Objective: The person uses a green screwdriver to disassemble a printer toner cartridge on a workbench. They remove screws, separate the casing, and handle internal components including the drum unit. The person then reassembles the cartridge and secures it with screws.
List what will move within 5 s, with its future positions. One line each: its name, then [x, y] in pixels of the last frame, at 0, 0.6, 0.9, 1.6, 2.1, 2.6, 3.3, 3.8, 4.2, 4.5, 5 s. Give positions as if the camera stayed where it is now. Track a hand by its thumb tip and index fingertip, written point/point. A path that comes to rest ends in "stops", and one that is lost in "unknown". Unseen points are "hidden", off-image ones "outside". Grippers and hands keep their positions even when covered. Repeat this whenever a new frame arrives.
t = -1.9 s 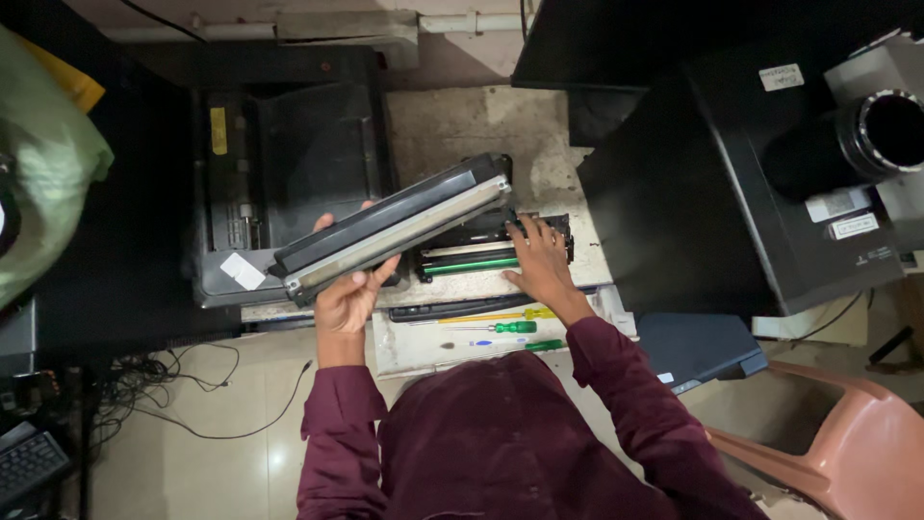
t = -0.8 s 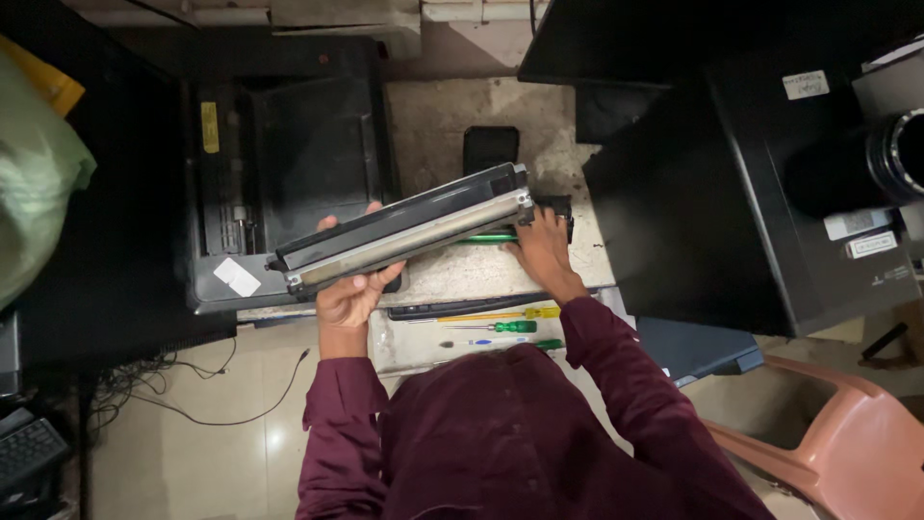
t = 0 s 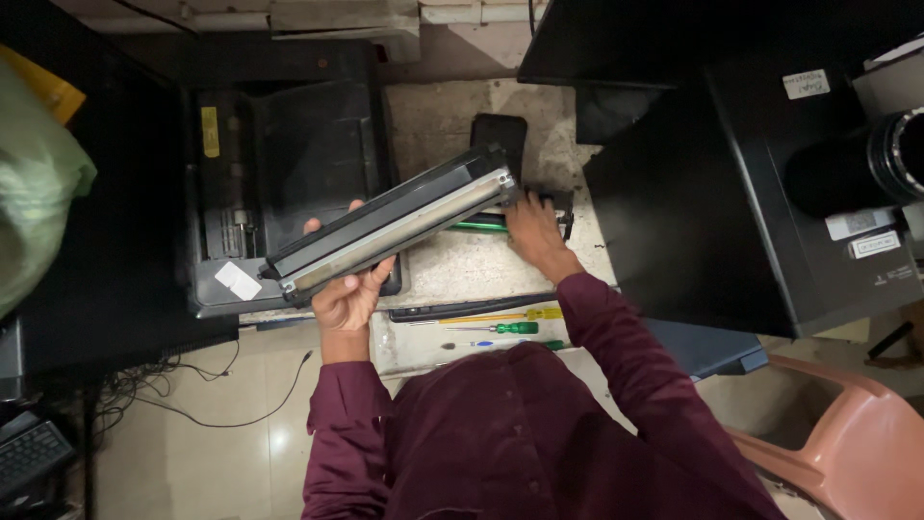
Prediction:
toner cartridge half with grey roller: [393, 225] [415, 240] [416, 244] [455, 251] [533, 254] [491, 254] [489, 253] [490, 252] [488, 256] [494, 267] [493, 267]
drum unit with green roller: [491, 218] [488, 166] [489, 152] stops
green screwdriver: [502, 328] [502, 328] [502, 328] [502, 328] [502, 328] [502, 328] [500, 326] [514, 326] [621, 289] [622, 285] [615, 279]
left hand: [361, 278]/[313, 218] [385, 282]/[356, 221] [386, 287]/[357, 228] [425, 291]/[423, 228] [480, 329]/[483, 320] [455, 359]/[457, 353] [454, 357]/[457, 349] [478, 273]/[479, 256] [494, 259]/[486, 233] [503, 274]/[489, 249] [503, 278]/[486, 254]
right hand: [513, 239]/[512, 213] [513, 178]/[514, 156] [508, 154]/[511, 142] [567, 205]/[546, 201] [595, 259]/[595, 253] [540, 254]/[562, 230] [518, 341]/[514, 327] [524, 337]/[528, 323] [639, 297]/[652, 289] [634, 289]/[649, 285] [625, 283]/[642, 279]

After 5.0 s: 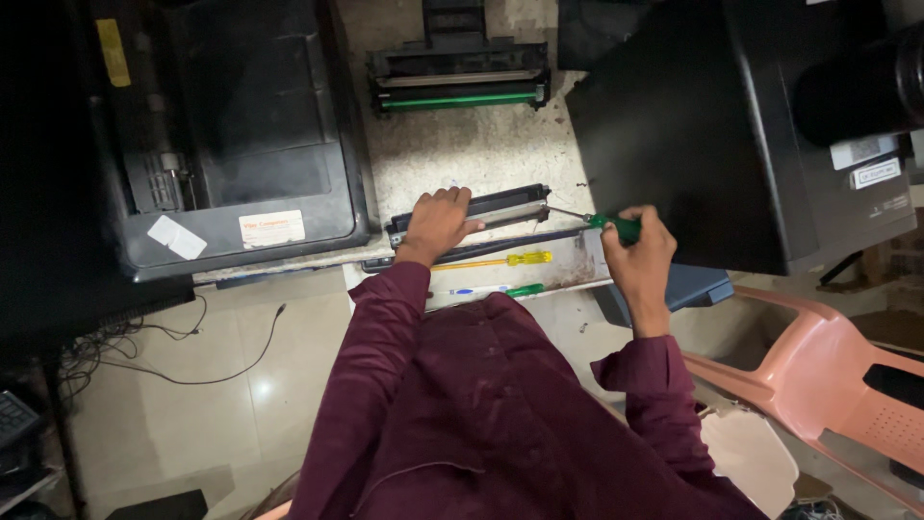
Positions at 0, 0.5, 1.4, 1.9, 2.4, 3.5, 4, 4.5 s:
toner cartridge half with grey roller: [471, 214] [470, 214] [470, 208] [465, 200] stops
green screwdriver: [599, 221] [597, 218] [592, 194] [591, 190] [591, 189] [586, 195] [596, 199] [598, 200]
left hand: [482, 226]/[462, 200] [482, 226]/[461, 202] [482, 226]/[466, 198] [475, 210]/[461, 188] stops
right hand: [610, 225]/[628, 219] [608, 221]/[625, 215] [580, 196]/[603, 184] [581, 187]/[601, 176] [579, 184]/[600, 176] [578, 182]/[600, 178] [583, 199]/[609, 183] [597, 209]/[606, 180]

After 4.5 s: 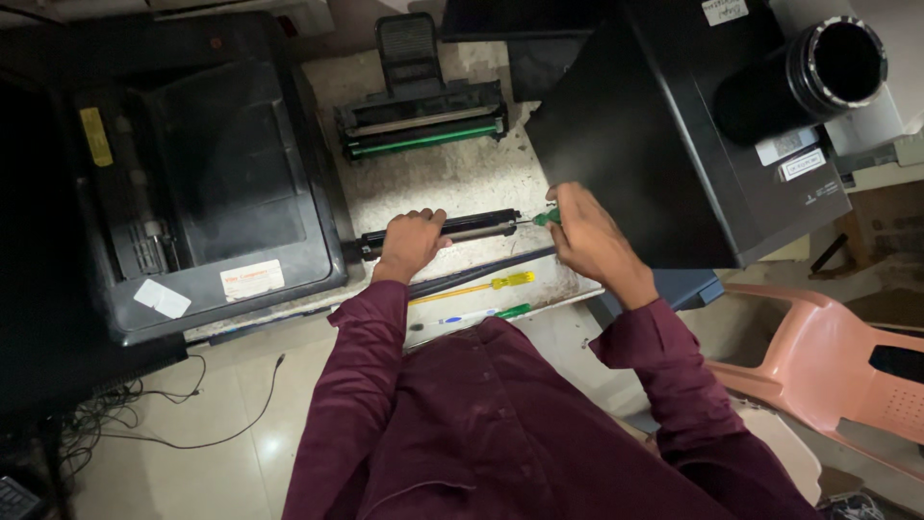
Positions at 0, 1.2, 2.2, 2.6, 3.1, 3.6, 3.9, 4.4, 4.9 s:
green screwdriver: [546, 218] [538, 217] [545, 221] [547, 228] [530, 229] [534, 232] [529, 228] stops
right hand: [551, 226]/[554, 199] [540, 224]/[548, 196] [555, 224]/[550, 223] [554, 234]/[565, 222] [540, 252]/[552, 236] [521, 234]/[550, 222] [526, 234]/[539, 211] [527, 228]/[557, 216] [533, 231]/[540, 211]

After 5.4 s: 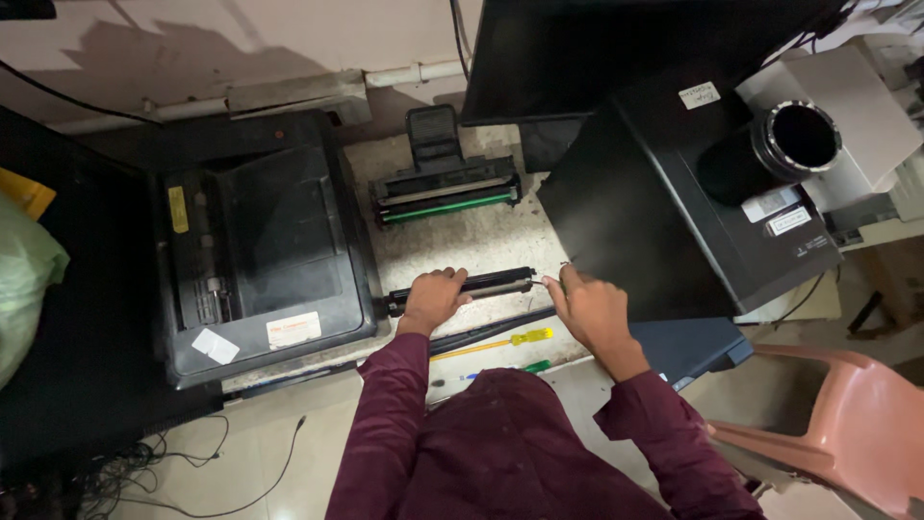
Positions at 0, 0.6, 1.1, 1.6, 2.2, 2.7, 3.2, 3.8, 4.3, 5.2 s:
right hand: [547, 281]/[566, 282] [548, 291]/[573, 283] [556, 296]/[559, 274] [552, 284]/[572, 284] [541, 290]/[567, 283] [545, 293]/[546, 278] [532, 289]/[559, 287] [550, 300]/[559, 282] [555, 300]/[560, 285] [560, 295]/[557, 278]

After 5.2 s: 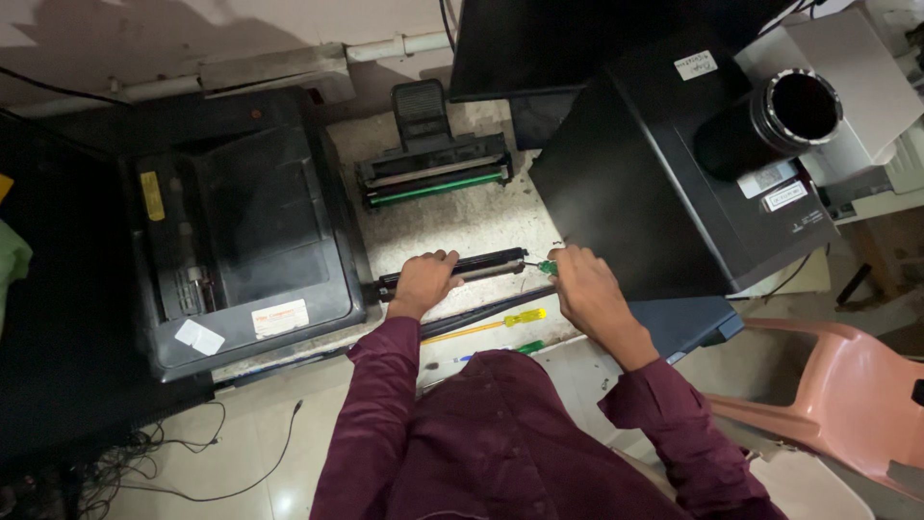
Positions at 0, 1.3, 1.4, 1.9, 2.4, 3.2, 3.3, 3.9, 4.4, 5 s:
right hand: [556, 278]/[553, 261] [554, 278]/[560, 265] [560, 283]/[559, 264] [539, 270]/[564, 265] [539, 281]/[562, 265] [537, 272]/[565, 259] [544, 261]/[567, 261] [553, 272]/[565, 254] [556, 279]/[560, 256] [546, 274]/[551, 255]

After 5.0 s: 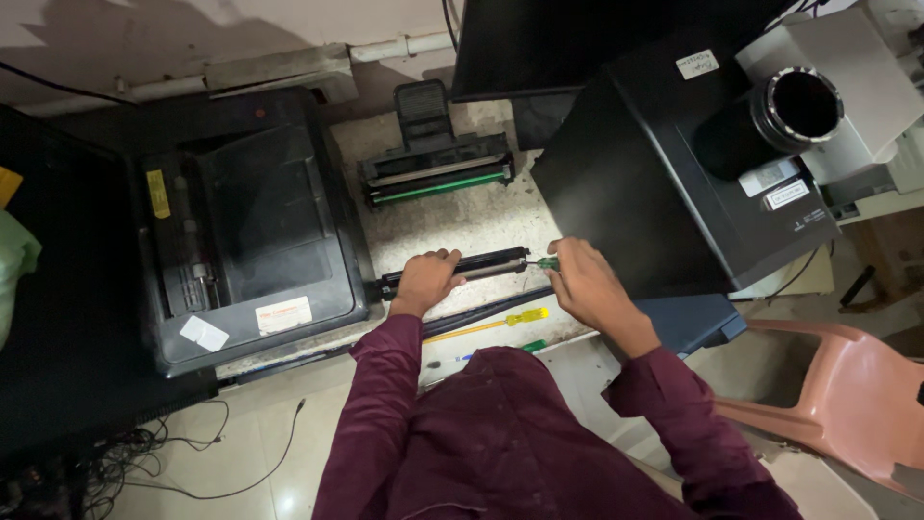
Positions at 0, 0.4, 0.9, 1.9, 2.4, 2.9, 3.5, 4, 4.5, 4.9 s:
green screwdriver: [549, 263] [549, 265] [551, 264] [557, 263] [559, 262] [560, 257] [554, 253] [552, 254] [616, 263] [547, 295]
left hand: [465, 282]/[452, 263] [465, 282]/[452, 264] [465, 282]/[451, 264] [465, 281]/[451, 263] [462, 282]/[450, 259] [460, 276]/[455, 244] [459, 276]/[455, 243] [492, 265]/[487, 235] [482, 243]/[483, 236] [506, 294]/[507, 283]
right hand: [550, 272]/[555, 253] [537, 269]/[563, 262] [554, 274]/[554, 246] [556, 261]/[573, 259] [561, 264]/[574, 254] [564, 258]/[577, 252] [558, 254]/[570, 248] [559, 258]/[571, 251] [638, 238]/[640, 237] [529, 294]/[529, 287]

